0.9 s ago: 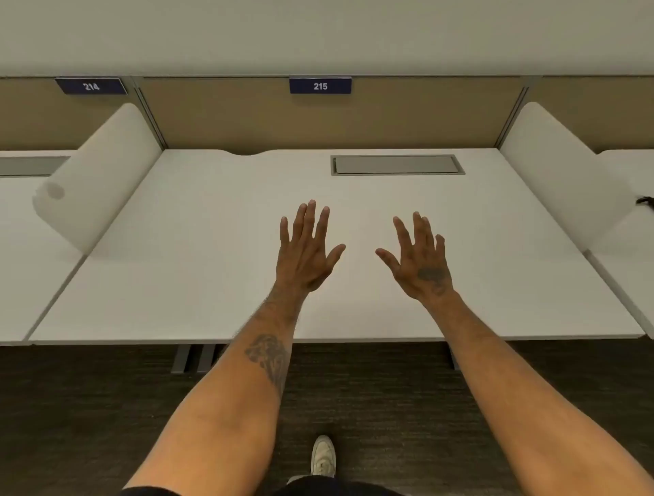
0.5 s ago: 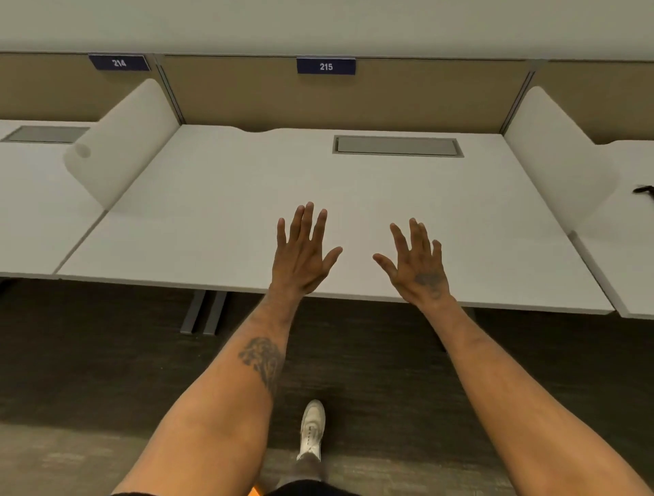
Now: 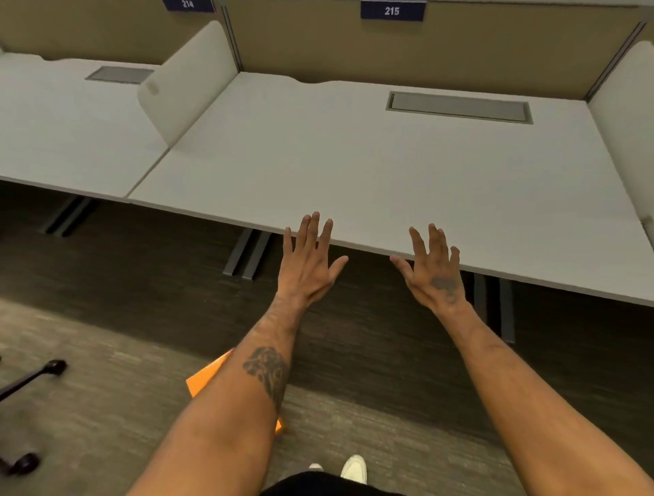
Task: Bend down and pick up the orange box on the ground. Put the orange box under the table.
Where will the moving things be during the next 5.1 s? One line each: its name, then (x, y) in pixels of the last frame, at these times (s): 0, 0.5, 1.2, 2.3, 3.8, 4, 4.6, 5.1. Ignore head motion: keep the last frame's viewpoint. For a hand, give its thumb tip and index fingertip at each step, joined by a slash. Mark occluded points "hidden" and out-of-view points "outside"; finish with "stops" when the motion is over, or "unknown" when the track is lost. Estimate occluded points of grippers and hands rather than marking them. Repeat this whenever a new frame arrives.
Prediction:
orange box: (230, 391) (230, 391) (230, 391) (221, 406) (199, 299) (212, 288) (246, 293) (262, 284)
left hand: (345, 258)/(327, 217) (217, 331)/(196, 302) (139, 417)/(120, 399) (226, 442)/(223, 447) (199, 329)/(196, 315) (207, 316)/(205, 304) (229, 309)/(230, 294) (246, 301)/(245, 289)
right hand: (395, 257)/(416, 232) (273, 313)/(290, 284) (193, 373)/(217, 351) (254, 414)/(265, 411) (235, 331)/(254, 320) (240, 320)/(256, 313) (253, 319)/(266, 311) (273, 309)/(283, 301)

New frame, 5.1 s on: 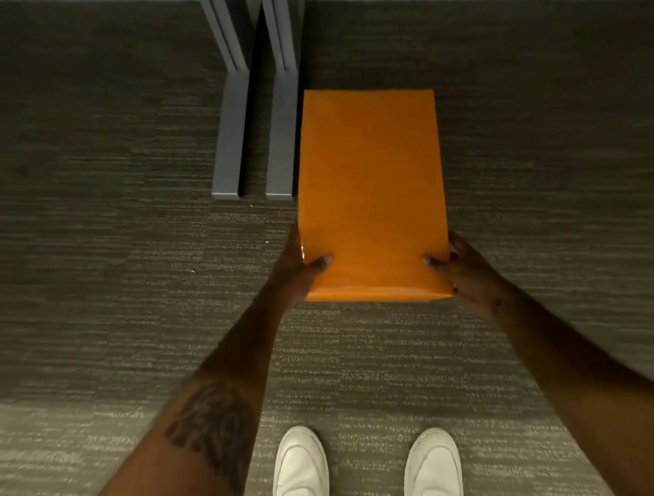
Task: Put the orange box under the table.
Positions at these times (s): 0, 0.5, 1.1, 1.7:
orange box: (373, 192) (367, 187) (358, 129) (350, 112)
left hand: (332, 254)/(308, 219) (332, 261)/(306, 231) (322, 191)/(302, 169) (313, 173)/(283, 155)
right hand: (421, 258)/(430, 229) (410, 258)/(425, 236) (401, 191)/(408, 177) (396, 167)/(400, 161)

